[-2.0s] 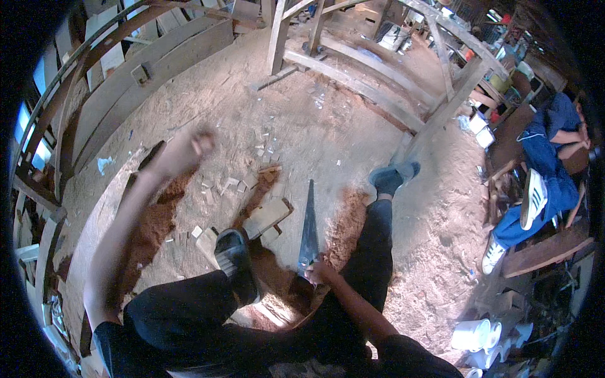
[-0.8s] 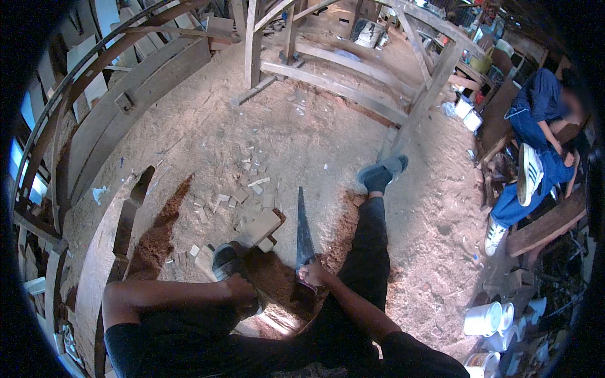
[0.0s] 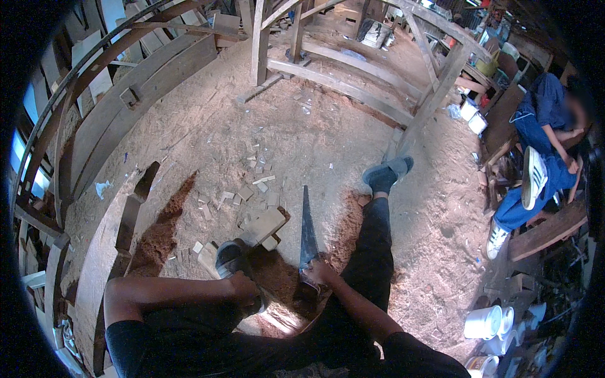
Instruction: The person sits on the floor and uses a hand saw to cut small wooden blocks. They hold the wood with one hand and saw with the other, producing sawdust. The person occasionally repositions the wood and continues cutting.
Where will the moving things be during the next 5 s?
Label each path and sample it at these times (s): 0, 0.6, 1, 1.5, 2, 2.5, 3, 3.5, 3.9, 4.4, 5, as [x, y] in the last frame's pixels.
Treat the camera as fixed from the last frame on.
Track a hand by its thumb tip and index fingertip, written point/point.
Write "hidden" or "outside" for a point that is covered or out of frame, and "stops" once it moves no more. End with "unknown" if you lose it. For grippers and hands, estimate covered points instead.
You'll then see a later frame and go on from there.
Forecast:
left hand: [249, 305]/[247, 298] [252, 303]/[249, 297] [251, 303]/[248, 297] [249, 304]/[248, 297] [258, 289]/[253, 288] [257, 295]/[252, 292] [247, 313]/[245, 303] [248, 311]/[245, 301] [248, 309]/[244, 301] [240, 305]/[237, 298] [247, 194]/[237, 187]
right hand: [302, 270]/[309, 266] [304, 273]/[311, 278] [305, 275]/[311, 277] [306, 276]/[311, 275] [307, 278]/[308, 276] [307, 281]/[309, 278] [312, 282]/[312, 282] [303, 283]/[313, 282] [296, 282]/[298, 286] [289, 292]/[284, 278] [292, 285]/[288, 283]

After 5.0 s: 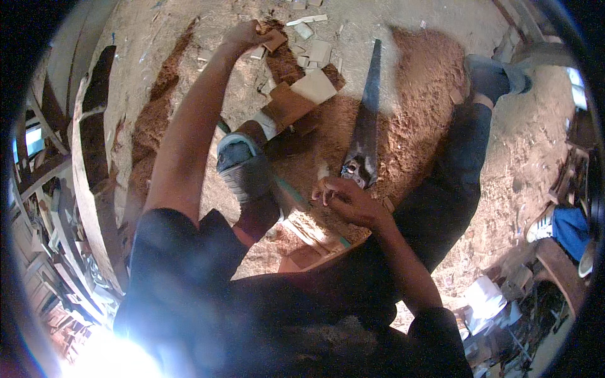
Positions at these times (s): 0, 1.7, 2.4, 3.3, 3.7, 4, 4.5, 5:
hand saw: [365, 130] [356, 130] [385, 126] [326, 114] [320, 121] [317, 121] [321, 143] [321, 129]
small wooden block: [274, 40] [291, 105] [304, 98] [298, 99] [304, 98] stops
left hand: [269, 39]/[255, 30] [291, 94]/[281, 79] [300, 79]/[290, 72] [309, 97]/[293, 73] [303, 87]/[294, 74] [305, 87]/[290, 74] [306, 87]/[291, 80] [308, 87]/[293, 78]
right hand: [320, 204]/[316, 194] [332, 195]/[336, 194] [363, 172]/[369, 174] [327, 175]/[333, 183] [319, 178]/[327, 189] [313, 181]/[323, 191] [317, 201]/[328, 181] [319, 186]/[330, 164]

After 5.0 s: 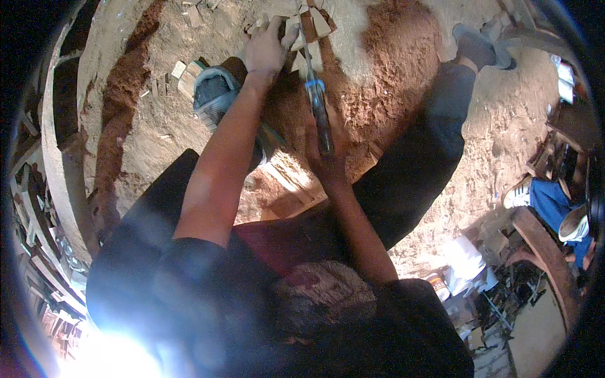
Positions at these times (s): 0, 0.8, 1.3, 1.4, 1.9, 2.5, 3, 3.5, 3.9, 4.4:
hand saw: [310, 68] [306, 55] [308, 64] [312, 76] [309, 52] [308, 83] [308, 54] [311, 67] [309, 64] [310, 34]
left hand: [298, 29]/[281, 22] [294, 31]/[279, 23] [294, 30]/[280, 22] [297, 29]/[281, 23] [298, 29]/[283, 21] [292, 31]/[275, 23] [291, 44]/[288, 16] [288, 40]/[284, 20] [287, 43]/[282, 27] [292, 38]/[287, 22]
right hand: [309, 120]/[319, 100] [305, 106]/[312, 91] [304, 114]/[312, 100] [311, 129]/[316, 120] [308, 95]/[311, 100] [310, 107]/[312, 111] [305, 98]/[312, 85] [310, 114]/[312, 108] [308, 116]/[310, 110] [311, 79]/[311, 73]

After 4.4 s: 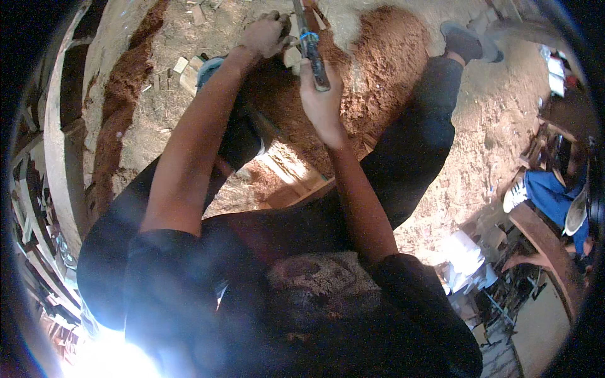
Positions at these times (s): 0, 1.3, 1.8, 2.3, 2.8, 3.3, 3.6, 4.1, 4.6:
hand saw: [305, 30] [305, 38] [301, 44] [308, 64] [312, 91] [302, 64] [314, 92] [306, 49] [307, 47]
left hand: [288, 38]/[284, 23] [284, 25]/[275, 22] [269, 17]/[265, 28] [276, 16]/[265, 12] [280, 19]/[269, 15] [272, 17]/[260, 16] [279, 16]/[266, 14] [276, 14]/[265, 14] [265, 1]/[266, 8]
right hand: [307, 71]/[306, 66] [304, 68]/[304, 69] [298, 75]/[301, 85] [309, 106]/[315, 97] [314, 132]/[322, 120] [306, 103]/[310, 89] [314, 137]/[315, 126] [300, 81]/[304, 87] [309, 77]/[311, 94]

